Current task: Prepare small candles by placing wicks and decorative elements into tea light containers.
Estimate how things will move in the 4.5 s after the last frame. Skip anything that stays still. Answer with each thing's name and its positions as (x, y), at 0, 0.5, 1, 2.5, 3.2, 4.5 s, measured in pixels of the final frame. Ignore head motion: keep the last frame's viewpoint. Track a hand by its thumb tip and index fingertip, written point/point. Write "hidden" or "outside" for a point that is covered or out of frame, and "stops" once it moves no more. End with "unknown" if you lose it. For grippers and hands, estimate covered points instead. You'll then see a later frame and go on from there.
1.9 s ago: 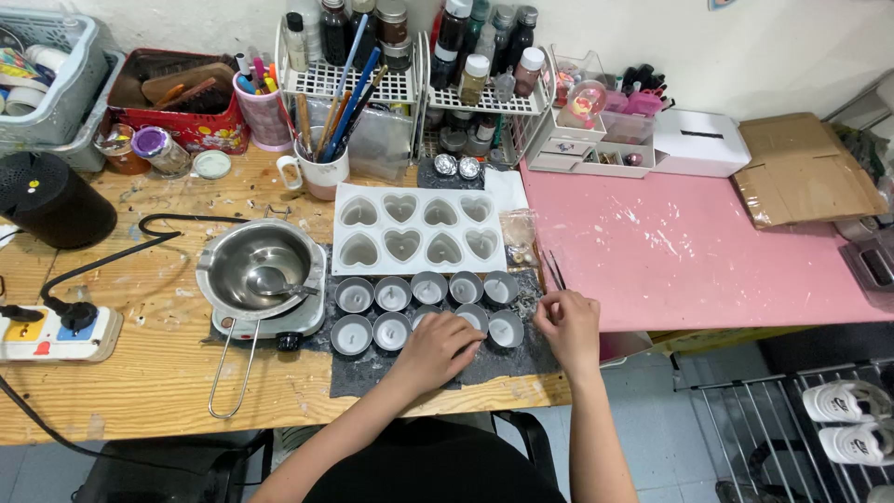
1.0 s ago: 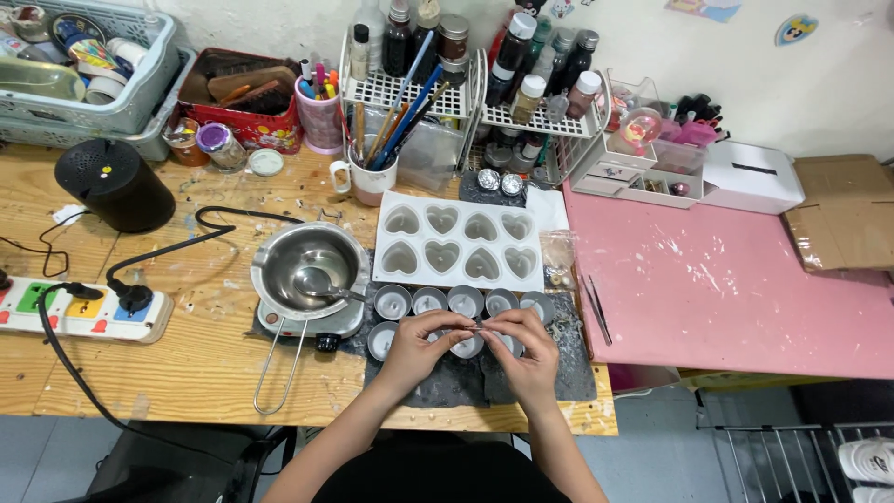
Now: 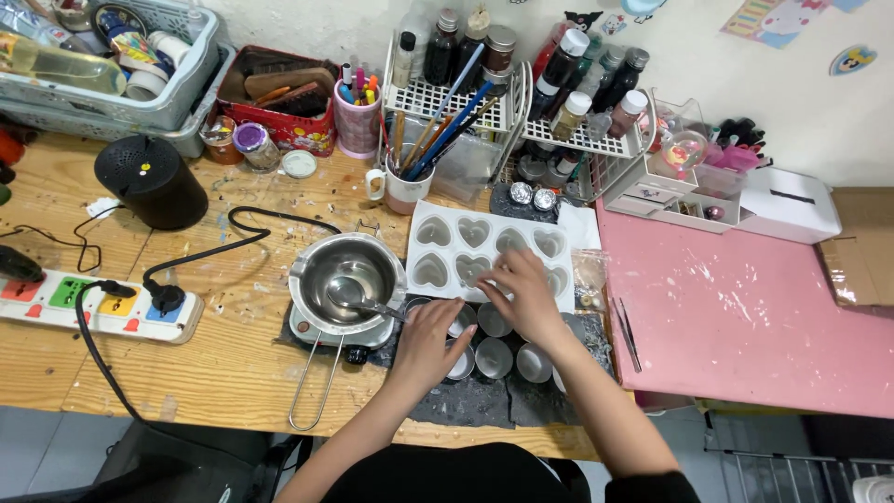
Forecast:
left hand: (472, 330)/(459, 300) (472, 329)/(450, 297) (471, 329)/(450, 296) (473, 328)/(452, 297) (469, 302)/(435, 267) (472, 309)/(441, 272)
right hand: (480, 285)/(482, 276) (437, 270)/(436, 264) (432, 270)/(432, 267) (478, 253)/(476, 246) (483, 283)/(484, 274) (466, 258)/(465, 250)

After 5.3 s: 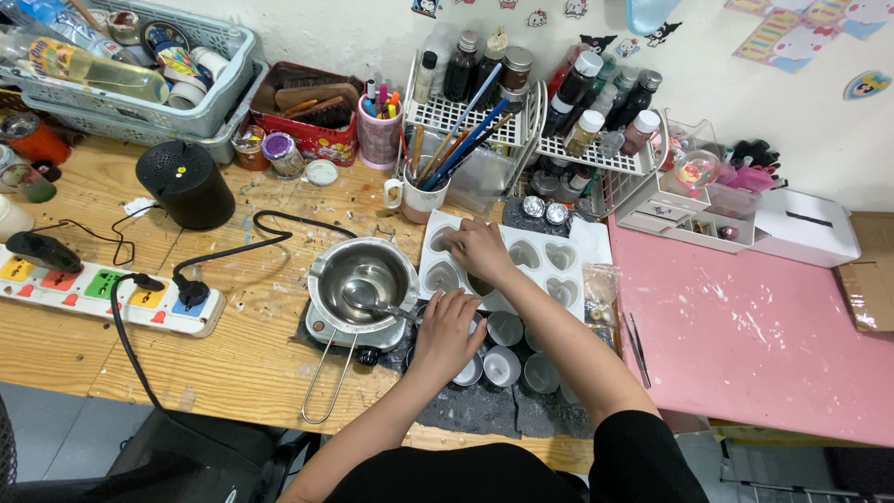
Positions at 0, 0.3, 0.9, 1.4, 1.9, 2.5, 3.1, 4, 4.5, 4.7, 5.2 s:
small clear plastic bag: (601, 291) (601, 291) (601, 291) (601, 291) (601, 291) (601, 291) (601, 291) (601, 291) (573, 331) (525, 351) (510, 348)
left hand: (483, 323)/(475, 300) (484, 327)/(476, 306) (482, 329)/(478, 307) (481, 328)/(478, 308) (479, 327)/(474, 306) (483, 331)/(481, 310) (482, 331)/(480, 312) (489, 334)/(488, 313) (542, 364)/(557, 338) (512, 359)/(529, 351) (510, 382)/(497, 373)
right hand: (454, 250)/(447, 242) (508, 234)/(500, 222) (529, 263)/(519, 252) (516, 257)/(504, 244) (497, 255)/(481, 245) (595, 296)/(610, 279) (564, 263)/(558, 254) (603, 283)/(610, 278) (577, 363)/(580, 358) (529, 379)/(539, 381) (529, 376)/(539, 385)

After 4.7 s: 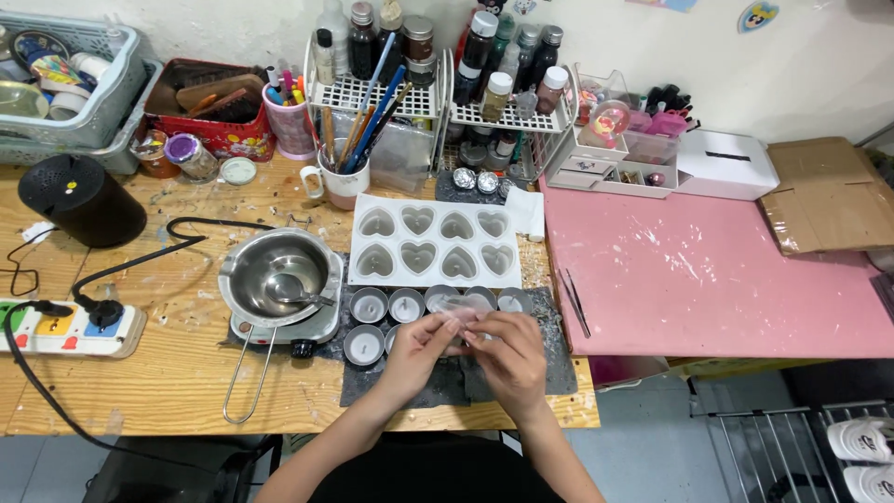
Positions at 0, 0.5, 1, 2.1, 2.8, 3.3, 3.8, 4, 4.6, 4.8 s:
small clear plastic bag: (462, 313) (448, 312) (454, 303) (414, 404) (382, 387) (388, 392) (388, 392) (387, 389) (422, 363) (428, 367)
left hand: (453, 323)/(471, 313) (451, 345)/(440, 340) (440, 343)/(423, 324) (396, 410)/(396, 402) (360, 387)/(368, 381) (368, 394)/(374, 384) (366, 393)/(371, 379) (366, 390)/(372, 379) (402, 367)/(404, 370) (395, 360)/(401, 355)
right hand: (467, 338)/(474, 338) (468, 336)/(478, 343) (485, 319)/(477, 304) (406, 416)/(403, 401) (458, 338)/(452, 328) (453, 341)/(448, 337) (454, 339)/(451, 334) (462, 333)/(454, 324) (449, 372)/(437, 355) (443, 377)/(433, 361)

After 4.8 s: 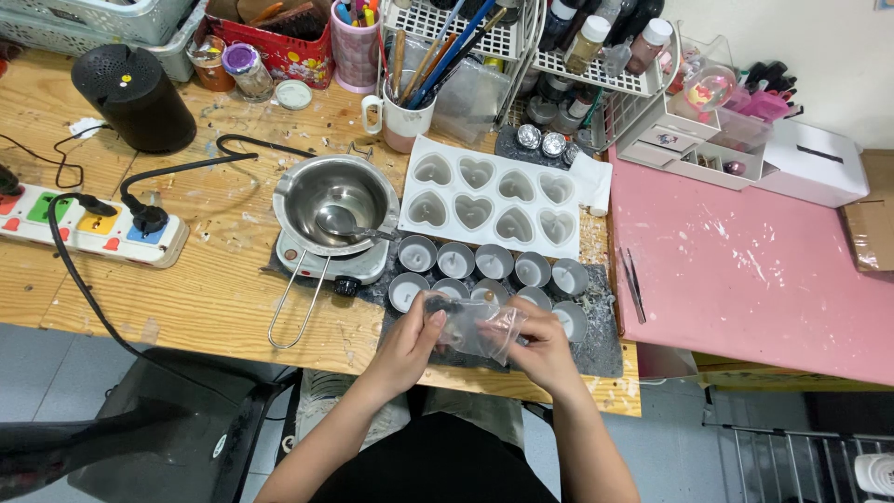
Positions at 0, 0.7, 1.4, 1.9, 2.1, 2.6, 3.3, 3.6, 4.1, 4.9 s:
small clear plastic bag: (472, 327) (475, 331) (459, 336) (432, 330) stops
small black bow decoration: hidden hidden hidden (599, 313) (588, 300) (537, 296) (531, 300) stops
left hand: (441, 314)/(444, 310) (456, 334)/(470, 314) (422, 320)/(437, 309) (397, 311)/(417, 302) stops
right hand: (488, 339)/(481, 321) (474, 338)/(474, 321) (512, 357)/(514, 341) (611, 321)/(613, 311) (598, 309)/(597, 288) (547, 309)/(547, 298) (549, 321)/(538, 309) (548, 322)/(536, 308) (545, 319)/(540, 305) (542, 317)/(541, 311)

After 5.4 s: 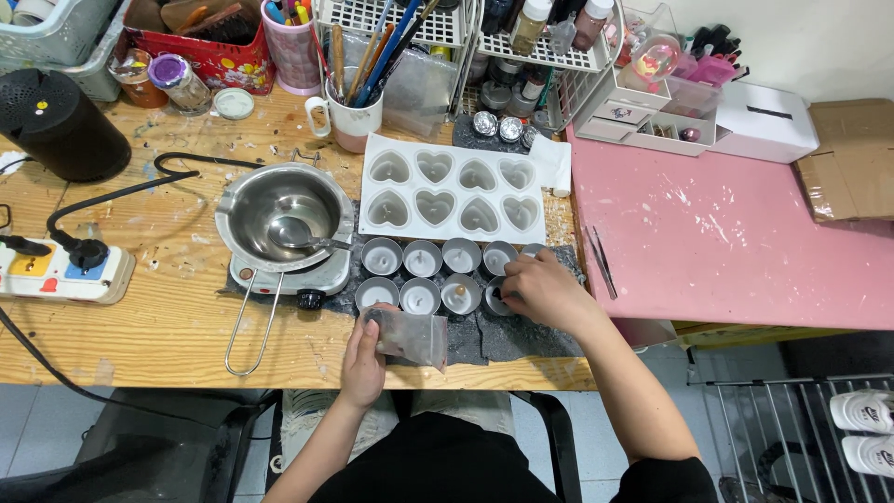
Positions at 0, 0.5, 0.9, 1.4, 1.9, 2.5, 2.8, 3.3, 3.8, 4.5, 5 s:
small clear plastic bag: (411, 337) (411, 337) (412, 336) (412, 334) (412, 333) (412, 333) (414, 334) (414, 334) (513, 261) (582, 213) (579, 205)
left hand: (371, 322)/(391, 310) (371, 322)/(391, 310) (371, 322)/(391, 309) (371, 320)/(391, 307) (371, 320)/(391, 307) (373, 320)/(393, 308) (373, 321)/(393, 308) (373, 320)/(393, 306) (488, 248)/(486, 241) (576, 238)/(573, 206) (565, 226)/(571, 190)
right hand: (509, 306)/(511, 300) (512, 307)/(512, 302) (508, 301)/(508, 295) (510, 303)/(509, 296) (511, 303)/(511, 299) (511, 301)/(507, 298) (511, 302)/(508, 298) (514, 298)/(510, 296) (578, 257)/(578, 227) (563, 240)/(576, 204) (569, 242)/(591, 192)

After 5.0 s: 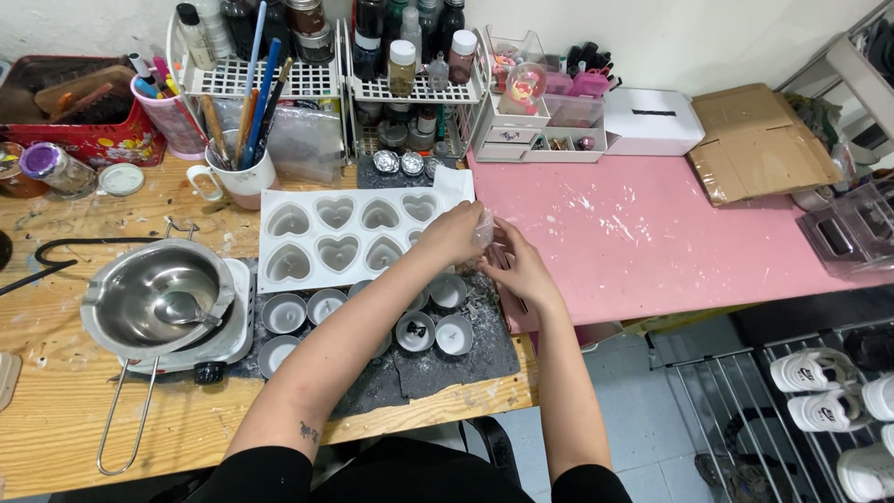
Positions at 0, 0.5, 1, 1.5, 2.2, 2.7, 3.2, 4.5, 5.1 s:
small clear plastic bag: (483, 231) (482, 238) (484, 242) (484, 242) (524, 215) (519, 210) stops
metal tweezers: (513, 280) (513, 280) (513, 280) (513, 280) (513, 280) (513, 280) (508, 266) (484, 272) (499, 248)
left hand: (478, 251)/(477, 216) (474, 277)/(476, 209) (484, 276)/(475, 208) (481, 277)/(474, 224) (451, 247)/(448, 241) (456, 241)/(450, 236) (440, 245)/(437, 243) (394, 344)/(399, 327) (413, 336)/(417, 317)
right hand: (481, 268)/(492, 217) (488, 255)/(493, 234) (490, 238)/(494, 230) (492, 235)/(496, 231) (553, 215)/(556, 220) (532, 234)/(538, 237) (508, 282)/(521, 285) (472, 273)/(483, 271) (491, 248)/(496, 247)

